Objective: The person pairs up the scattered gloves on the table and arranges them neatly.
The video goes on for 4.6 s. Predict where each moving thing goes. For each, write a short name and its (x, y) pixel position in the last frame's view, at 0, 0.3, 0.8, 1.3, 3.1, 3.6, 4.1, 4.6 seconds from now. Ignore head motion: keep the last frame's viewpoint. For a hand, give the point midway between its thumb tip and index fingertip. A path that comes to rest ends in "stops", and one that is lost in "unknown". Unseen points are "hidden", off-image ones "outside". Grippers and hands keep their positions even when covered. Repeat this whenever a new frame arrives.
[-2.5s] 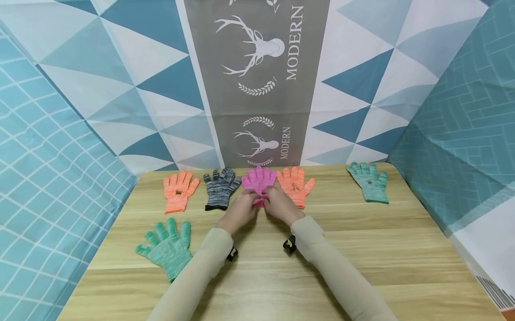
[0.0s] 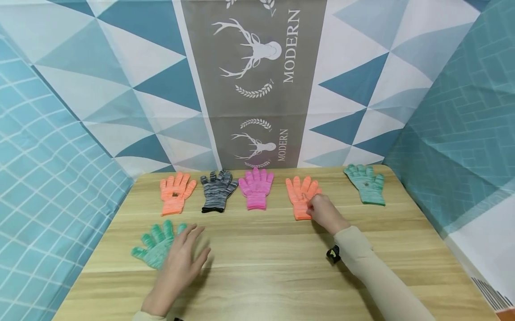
orange knit glove with letter mark: (303, 197) (307, 206) (311, 216) (316, 220) (324, 218) stops
left hand: (200, 240) (193, 233) (180, 221) (179, 217) (177, 193) (172, 199) (166, 199) (174, 195)
right hand: (305, 214) (308, 218) (313, 228) (323, 230) (331, 226) stops

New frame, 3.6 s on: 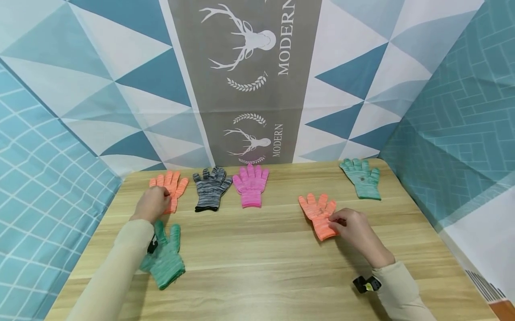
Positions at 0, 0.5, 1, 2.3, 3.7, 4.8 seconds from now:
orange knit glove with letter mark: (319, 216) (319, 217) (318, 219) (317, 220) (308, 224) (278, 241)
orange knit glove with dark patch: (171, 190) (170, 196) (176, 199) (231, 253) (273, 259) (274, 283)
left hand: (163, 200) (156, 200) (164, 196) (224, 243) (274, 273) (250, 270)
right hand: (327, 225) (326, 227) (327, 227) (325, 228) (314, 233) (285, 248)

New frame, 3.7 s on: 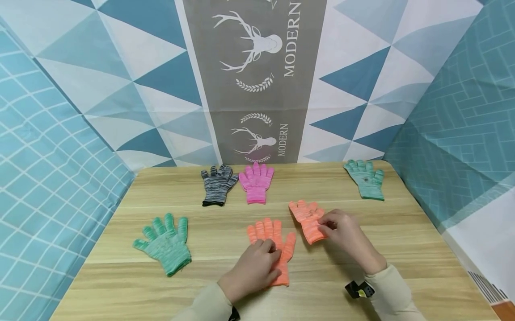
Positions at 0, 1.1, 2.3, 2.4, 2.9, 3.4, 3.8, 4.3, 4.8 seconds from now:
orange knit glove with letter mark: (310, 220) (281, 234) (274, 241) stops
orange knit glove with dark patch: (274, 247) (274, 265) (274, 265) hidden hidden hidden hidden hidden hidden
left hand: (276, 266) (253, 262) (260, 266) (261, 265) (261, 264) (260, 260) (259, 259) (278, 278) (277, 276)
right hand: (316, 229) (287, 242) (273, 261) (273, 259) (276, 255) (280, 257) (282, 259) (281, 260) (288, 244)

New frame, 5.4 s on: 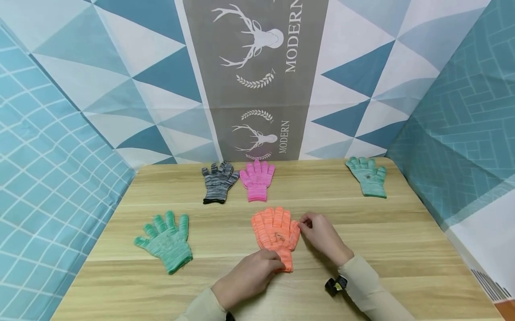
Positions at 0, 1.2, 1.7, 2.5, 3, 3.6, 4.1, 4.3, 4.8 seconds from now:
right hand: (294, 227) (294, 225) (286, 215) (276, 213) (283, 210) (281, 212) (275, 208) (270, 208) (261, 211)

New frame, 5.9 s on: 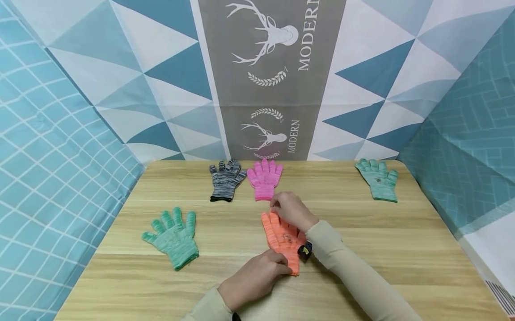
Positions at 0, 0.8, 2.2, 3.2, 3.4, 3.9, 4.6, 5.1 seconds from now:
left hand: (284, 279) (285, 278) (267, 246) (260, 219) (262, 215) (257, 217) (278, 232) (278, 238)
right hand: (266, 211) (278, 207) (293, 218) (280, 269) (280, 269) (280, 268) (282, 265) (283, 264)

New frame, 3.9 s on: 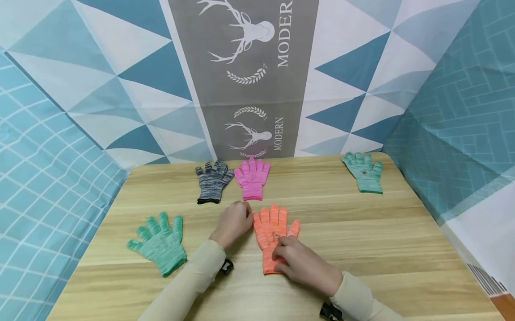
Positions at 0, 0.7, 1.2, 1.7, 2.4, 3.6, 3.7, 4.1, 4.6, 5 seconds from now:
orange knit glove with letter mark: (274, 236) (273, 236) (274, 237) (273, 237) (279, 228) (297, 198) (297, 196) (296, 188) (295, 180) (293, 179)
left hand: (245, 217) (265, 231) (266, 237) (265, 254) (273, 243) (293, 212) (293, 210) (290, 205) (290, 192) (289, 189)
right hand: (269, 268) (271, 264) (272, 263) (271, 262) (276, 245) (296, 212) (297, 210) (295, 202) (293, 194) (292, 192)

